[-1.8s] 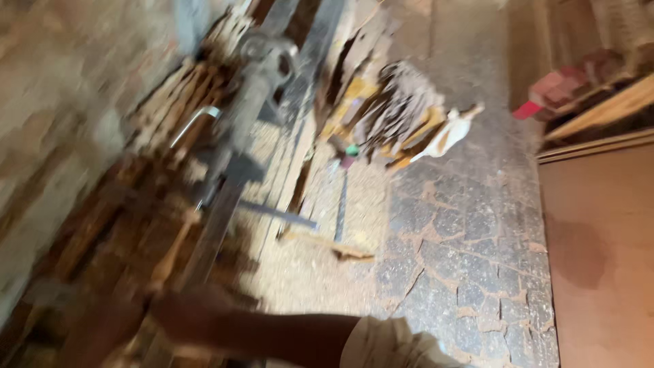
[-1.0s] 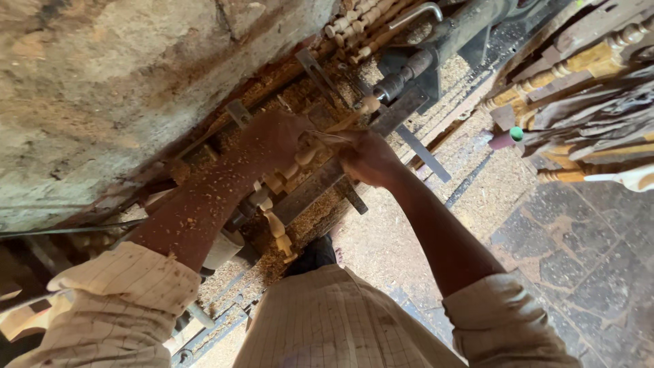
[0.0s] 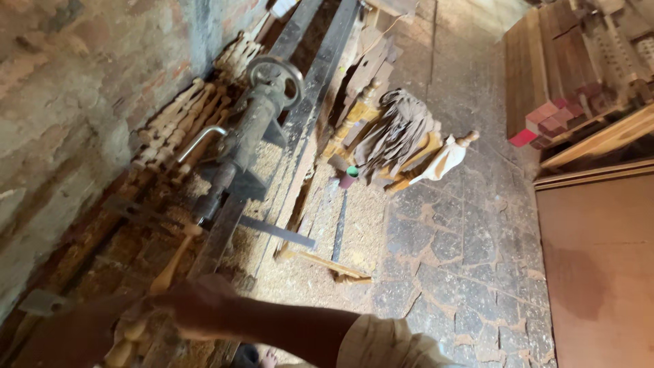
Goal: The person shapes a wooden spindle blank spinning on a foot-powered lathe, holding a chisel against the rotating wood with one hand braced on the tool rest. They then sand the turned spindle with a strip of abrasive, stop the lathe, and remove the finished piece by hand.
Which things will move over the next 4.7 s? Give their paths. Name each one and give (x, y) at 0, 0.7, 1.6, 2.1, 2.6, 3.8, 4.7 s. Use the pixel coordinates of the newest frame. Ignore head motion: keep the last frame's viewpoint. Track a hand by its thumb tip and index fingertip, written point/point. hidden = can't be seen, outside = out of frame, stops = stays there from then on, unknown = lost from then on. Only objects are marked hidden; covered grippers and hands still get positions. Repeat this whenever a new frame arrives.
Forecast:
strip of sandpaper: (146, 305) (160, 271) (142, 303) (154, 312) (143, 322) (157, 271) (171, 273)
left hand: (158, 281)/(154, 273) (140, 274)/(136, 268) (139, 308)/(137, 303) (161, 317)/(161, 311) (150, 304)/(156, 310) (143, 272)/(134, 274) (161, 284)/(149, 288)
right hand: (173, 313)/(141, 304) (178, 285)/(180, 270) (169, 304)/(138, 302) (175, 316)/(146, 318) (164, 331)/(158, 304) (196, 272)/(181, 267) (173, 282)/(181, 263)

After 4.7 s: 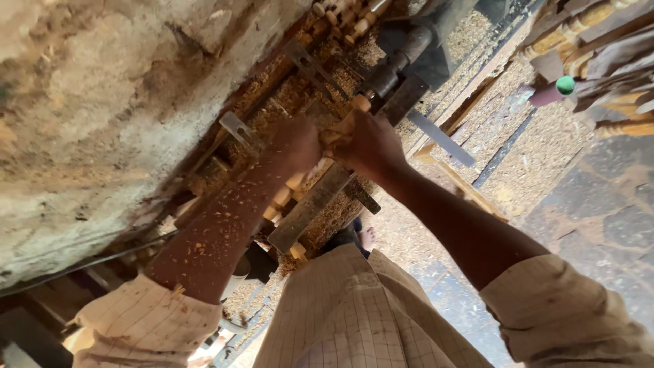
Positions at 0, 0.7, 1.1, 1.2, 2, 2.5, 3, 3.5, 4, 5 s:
strip of sandpaper: (331, 137) (335, 148) (325, 98) (322, 107) (345, 94) (339, 94) (304, 92) (330, 66) (339, 71) (332, 69)
left hand: (320, 143)/(310, 142) (326, 141)/(329, 138) (314, 120)/(314, 127) (306, 122)/(297, 139) (333, 255)/(336, 241) (355, 276)/(353, 266) (326, 208)/(330, 197) (345, 207)/(358, 177) (351, 222)/(355, 183) (351, 220)/(350, 185)
right hand: (333, 148)/(344, 132) (373, 127)/(351, 136) (402, 133)/(341, 125) (400, 127)/(338, 122) (369, 119)/(346, 117) (374, 116)/(353, 126) (375, 113)/(344, 132) (378, 106)/(345, 122) (383, 117)/(348, 110) (384, 114)/(353, 112)

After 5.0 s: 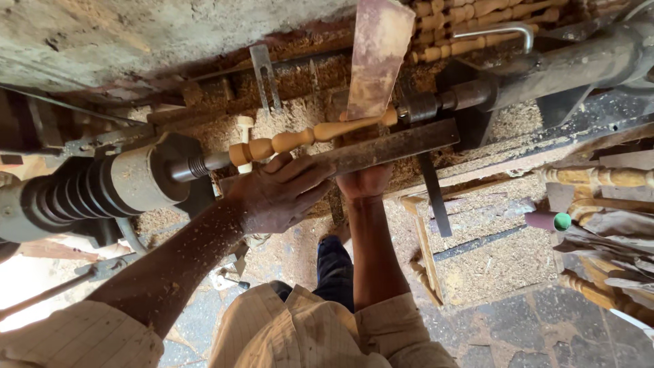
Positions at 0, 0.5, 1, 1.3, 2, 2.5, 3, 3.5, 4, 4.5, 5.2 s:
strip of sandpaper: (375, 63) (330, 72) (333, 71) (348, 88) (374, 71) (344, 85) (326, 87) (342, 71) (369, 77) (342, 77) (320, 79)
left hand: (304, 214)/(323, 182) (303, 216)/(328, 179) (297, 209)/(326, 180) (298, 208)/(324, 178) (296, 205)/(326, 179) (297, 210)/(328, 181) (300, 208)/(329, 177) (297, 198)/(323, 178) (300, 200)/(322, 179) (284, 297)/(280, 276) (249, 340)/(242, 326)
right hand: (395, 138)/(368, 117) (375, 148)/(347, 134) (370, 149)/(333, 129) (374, 143)/(342, 120) (382, 143)/(368, 117) (358, 143)/(338, 117) (366, 147)/(327, 123) (367, 143)/(341, 130) (384, 142)/(370, 119) (364, 140)/(347, 144) (352, 145)/(332, 137)

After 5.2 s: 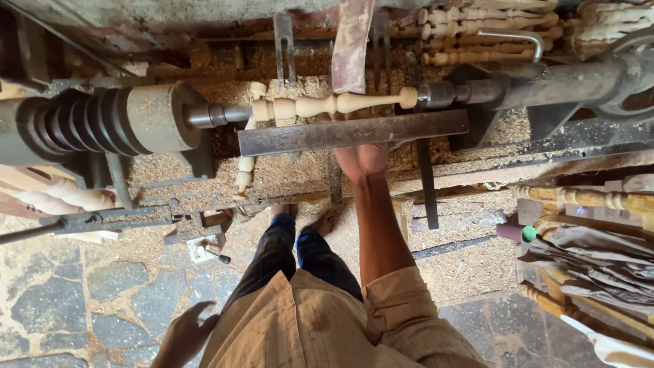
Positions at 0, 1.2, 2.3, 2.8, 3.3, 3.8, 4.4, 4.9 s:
strip of sandpaper: (352, 49) (358, 41) (388, 19) (355, 28) (359, 41) (369, 79) (370, 115) (382, 67)
left hand: (223, 313)/(216, 299) (215, 311)/(206, 297) (395, 50)/(379, 56) (357, 67)/(351, 78) (368, 70)/(357, 74) (370, 94)/(364, 86) (371, 95)/(370, 75) (387, 55)/(387, 17)
right hand: (370, 119)/(352, 108) (370, 115)/(359, 111) (382, 92)/(365, 89) (354, 105)/(362, 73) (351, 113)/(345, 101) (356, 117)/(362, 110) (360, 118)/(367, 114) (368, 119)/(378, 105)

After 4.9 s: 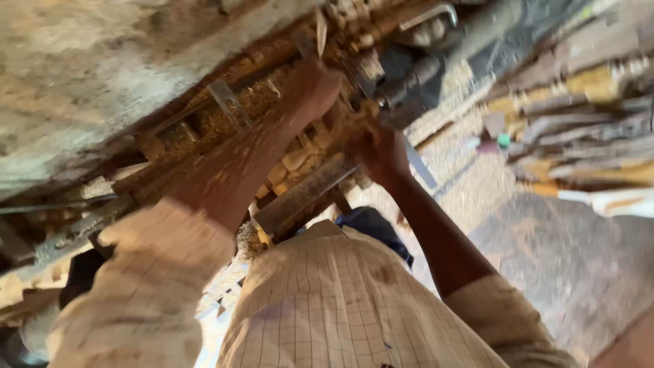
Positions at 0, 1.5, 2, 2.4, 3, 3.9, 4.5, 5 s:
strip of sandpaper: (335, 87) (301, 110) (280, 111) (320, 112) (359, 234) (307, 149) (295, 139) (305, 147)
left hand: (333, 73)/(314, 39) (297, 197)/(309, 197) (288, 193)/(302, 200) (321, 237)/(305, 226) (355, 247)/(356, 234) (295, 139)/(305, 135) (286, 132)/(287, 128) (285, 138)/(297, 130)
right hand: (348, 138)/(349, 122) (340, 135)/(331, 131) (335, 134)/(320, 123) (393, 155)/(380, 149) (380, 244)/(373, 234) (323, 174)/(324, 165) (314, 164)/(308, 156) (336, 181)/(333, 171)

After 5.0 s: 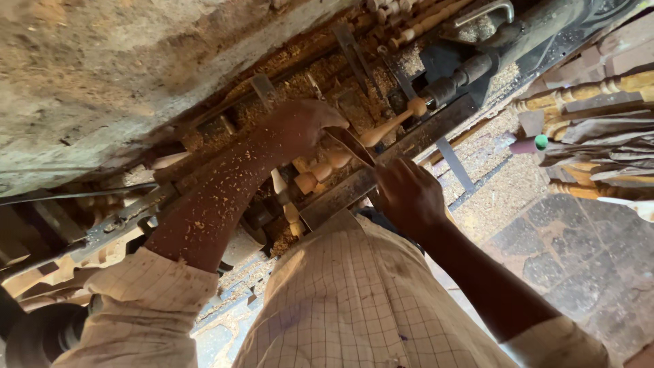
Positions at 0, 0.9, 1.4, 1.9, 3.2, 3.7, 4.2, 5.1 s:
strip of sandpaper: (350, 145) (356, 152) (353, 150) (352, 163) (360, 199) (282, 113) (307, 158) (292, 95)
left hand: (331, 136)/(343, 128) (347, 154)/(340, 141) (339, 149)/(332, 143) (345, 149)/(339, 140) (338, 150)/(334, 156) (295, 161)/(284, 162) (302, 159)/(310, 161) (306, 140)/(293, 146)
right hand: (380, 180)/(378, 171) (361, 178)/(363, 153) (364, 166)/(362, 155) (348, 181)/(346, 158) (353, 152)/(345, 153) (371, 151)/(340, 151) (352, 151)/(329, 155) (370, 148)/(336, 144)

